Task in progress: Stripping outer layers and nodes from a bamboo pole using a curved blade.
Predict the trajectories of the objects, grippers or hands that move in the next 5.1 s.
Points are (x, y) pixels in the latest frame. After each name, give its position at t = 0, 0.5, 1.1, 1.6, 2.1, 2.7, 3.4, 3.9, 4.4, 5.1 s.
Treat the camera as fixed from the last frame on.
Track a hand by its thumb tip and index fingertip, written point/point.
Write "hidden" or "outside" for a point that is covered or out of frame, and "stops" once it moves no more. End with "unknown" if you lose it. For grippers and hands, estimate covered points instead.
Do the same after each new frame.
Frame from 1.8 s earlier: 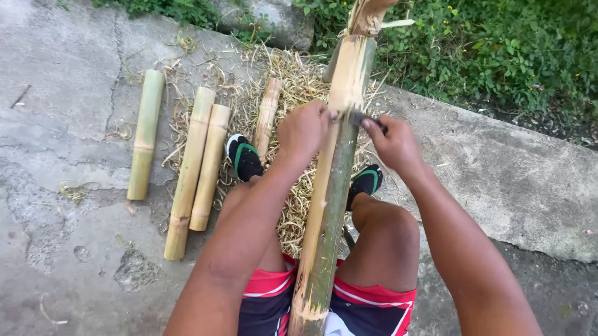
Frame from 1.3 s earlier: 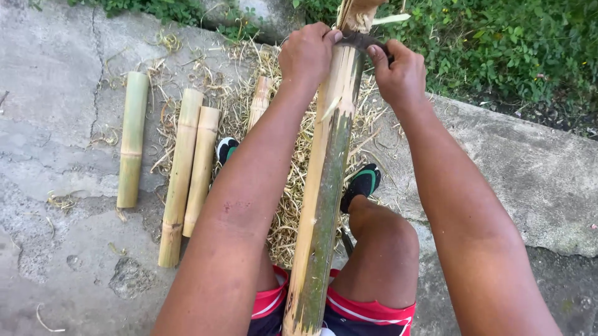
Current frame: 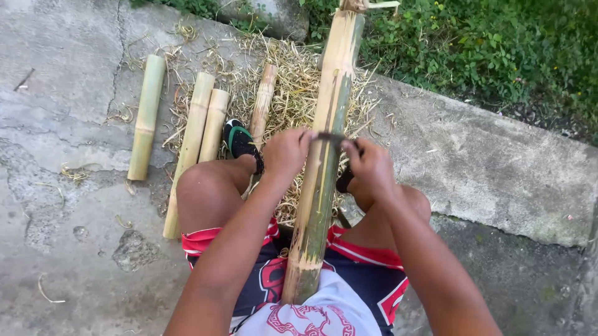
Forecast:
curved blade with black handle: (335, 138) (339, 57) (334, 119) (320, 211) (338, 70) (327, 117) (322, 142) (321, 104) (315, 179) (342, 108)
left hand: (313, 131)/(309, 137) (320, 53)/(316, 67) (311, 111)/(306, 126) (300, 206)/(291, 217) (319, 67)/(316, 73) (308, 111)/(308, 117) (299, 137)/(294, 150) (303, 105)/(301, 106) (290, 175)/(293, 178) (317, 101)/(318, 105)
right hand: (346, 144)/(355, 155) (347, 62)/(360, 73) (340, 124)/(353, 135) (332, 216)/(342, 222) (345, 74)/(359, 85) (335, 122)/(352, 130) (332, 148)/(345, 158) (329, 109)/(347, 118) (321, 184)/(339, 192) (353, 116)/(359, 127)

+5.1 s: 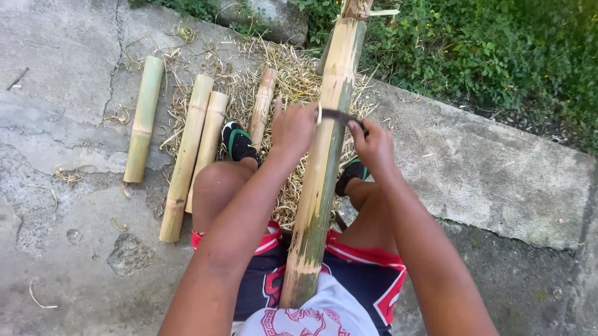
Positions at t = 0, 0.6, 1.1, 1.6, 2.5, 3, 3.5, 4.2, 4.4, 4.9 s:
curved blade with black handle: (339, 116) (354, 76) (348, 143) (332, 229) (353, 83) (342, 160) (330, 185) (356, 32) (357, 26) (349, 64)
left hand: (315, 110)/(315, 114) (329, 65)/(320, 79) (323, 135)/(316, 141) (308, 232)/(300, 236) (337, 68)/(323, 75) (320, 151)/(313, 158) (310, 183)/(304, 191) (332, 22)/(329, 31) (333, 12)/(332, 19) (330, 51)/(323, 57)
right hand: (351, 123)/(357, 134) (359, 81)/(368, 95) (353, 148)/(360, 155) (344, 232)/(350, 237) (359, 91)/(357, 104) (346, 166)/(353, 176) (336, 194)/(337, 199) (365, 40)/(365, 51) (366, 33)/(367, 47) (356, 74)/(353, 88)

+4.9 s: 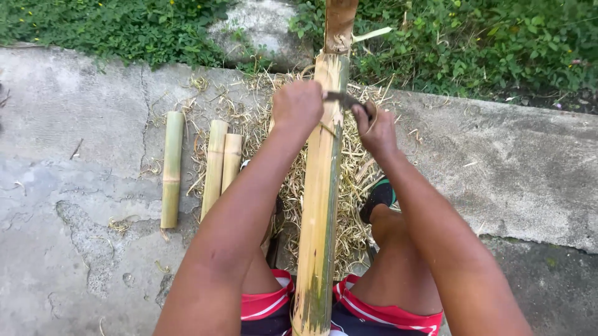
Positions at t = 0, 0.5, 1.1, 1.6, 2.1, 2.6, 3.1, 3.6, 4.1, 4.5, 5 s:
curved blade with black handle: (345, 99) (335, 109) (338, 56) (340, 55) (337, 112) (336, 62) (335, 70) (331, 166) (331, 247) (344, 106) (350, 123)
left hand: (319, 92)/(314, 98) (305, 106)/(301, 116) (310, 52)/(310, 55) (314, 48)/(311, 60) (307, 114)/(300, 122) (312, 59)/(307, 69) (312, 69)/(310, 81) (303, 164)/(305, 175) (304, 248)/(295, 254) (324, 97)/(313, 101) (328, 117)/(318, 121)
right hand: (356, 107)/(357, 121) (348, 112)/(358, 121) (349, 60)/(365, 66) (350, 60)/(366, 74) (348, 117)/(361, 131) (348, 67)/(360, 81) (345, 73)/(364, 82) (339, 174)/(351, 175) (344, 249)/(358, 257) (354, 114)/(357, 127) (356, 131)/(363, 139)

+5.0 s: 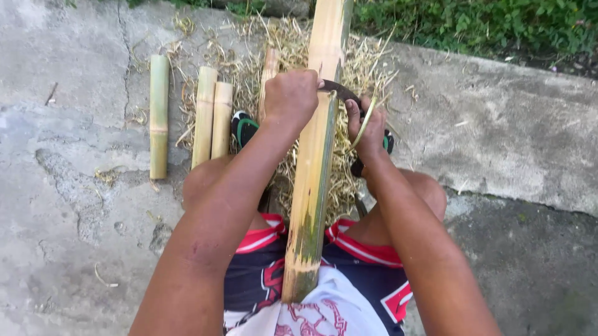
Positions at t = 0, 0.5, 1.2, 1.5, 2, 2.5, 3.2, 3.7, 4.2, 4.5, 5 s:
long partly peeled bamboo pole: (316, 145) (316, 145) (316, 145) (311, 188) (297, 179) stops
curved blade with black handle: (342, 91) (323, 209) (389, 162) (384, 163) (335, 101) (326, 34) (326, 35) (326, 90) (317, 7) (315, 11) (322, 93)
left hand: (320, 83)/(310, 87) (297, 210)/(286, 222) (316, 200)/(318, 188) (318, 205)/(318, 188) (309, 169)/(281, 136) (297, 33)/(299, 46) (301, 32)/(300, 45) (305, 87)/(298, 94) (297, 12)/(301, 17) (295, 18)/(301, 29) (299, 90)/(297, 101)
right hand: (349, 99)/(354, 108) (340, 210)/(347, 218) (397, 190)/(378, 200) (396, 193)/(376, 201) (357, 121)/(359, 137) (341, 42)/(358, 56) (334, 38)/(355, 48) (333, 78)/(354, 95) (323, 10)/(342, 13) (320, 13)/(345, 23) (332, 83)/(351, 90)

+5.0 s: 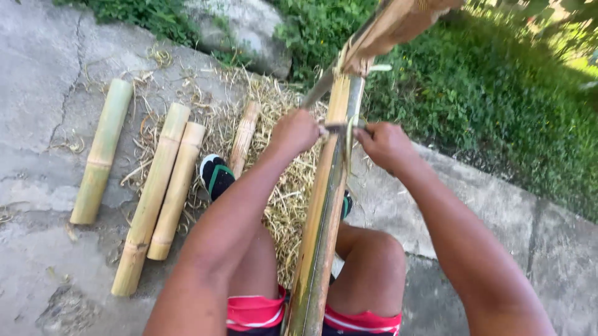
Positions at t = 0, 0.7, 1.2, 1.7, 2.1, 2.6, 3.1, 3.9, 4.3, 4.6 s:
curved blade with black handle: (343, 128) (352, 57) (344, 98) (339, 139) (307, 255) (345, 117) (338, 131) (319, 249) (355, 130) (356, 94)
left hand: (317, 119)/(312, 129) (333, 54)/(326, 62) (322, 96)/(315, 103) (318, 134)/(304, 141) (283, 257)/(274, 263) (323, 111)/(319, 112) (316, 127)/(311, 128) (294, 250)/(285, 249) (335, 122)/(324, 128) (337, 88)/(327, 93)
right hand: (361, 122)/(371, 131) (365, 60)/(378, 69) (355, 101)/(369, 112) (349, 147)/(362, 159) (326, 251)/(329, 247) (356, 124)/(364, 138) (349, 137)/(361, 146) (332, 255)/(338, 256) (363, 138)/(367, 144) (366, 100)/(374, 114)

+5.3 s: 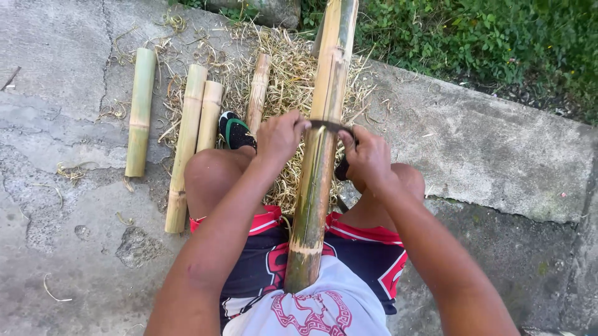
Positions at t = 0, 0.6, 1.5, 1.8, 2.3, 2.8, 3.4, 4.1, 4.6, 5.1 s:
curved blade with black handle: (331, 125) (325, 142) (328, 99) (319, 183) (335, 100) (340, 51) (340, 84) (312, 233) (337, 106) (344, 59)
left hand: (310, 122)/(297, 130) (303, 139)/(293, 145) (300, 98)/(297, 105) (287, 189)/(284, 193) (311, 93)/(303, 102) (317, 44)/(307, 52) (317, 76)/(305, 84) (287, 235)/(281, 240) (317, 97)/(307, 108) (329, 46)/(317, 51)
right hand: (339, 133)/(352, 143) (338, 149)/(344, 154) (337, 107)/(353, 116) (331, 187)/(345, 194) (346, 108)/(350, 115) (351, 57)/(358, 69) (349, 92)/(358, 107) (328, 232)/(338, 233) (346, 115)/(350, 127) (353, 68)/(355, 83)

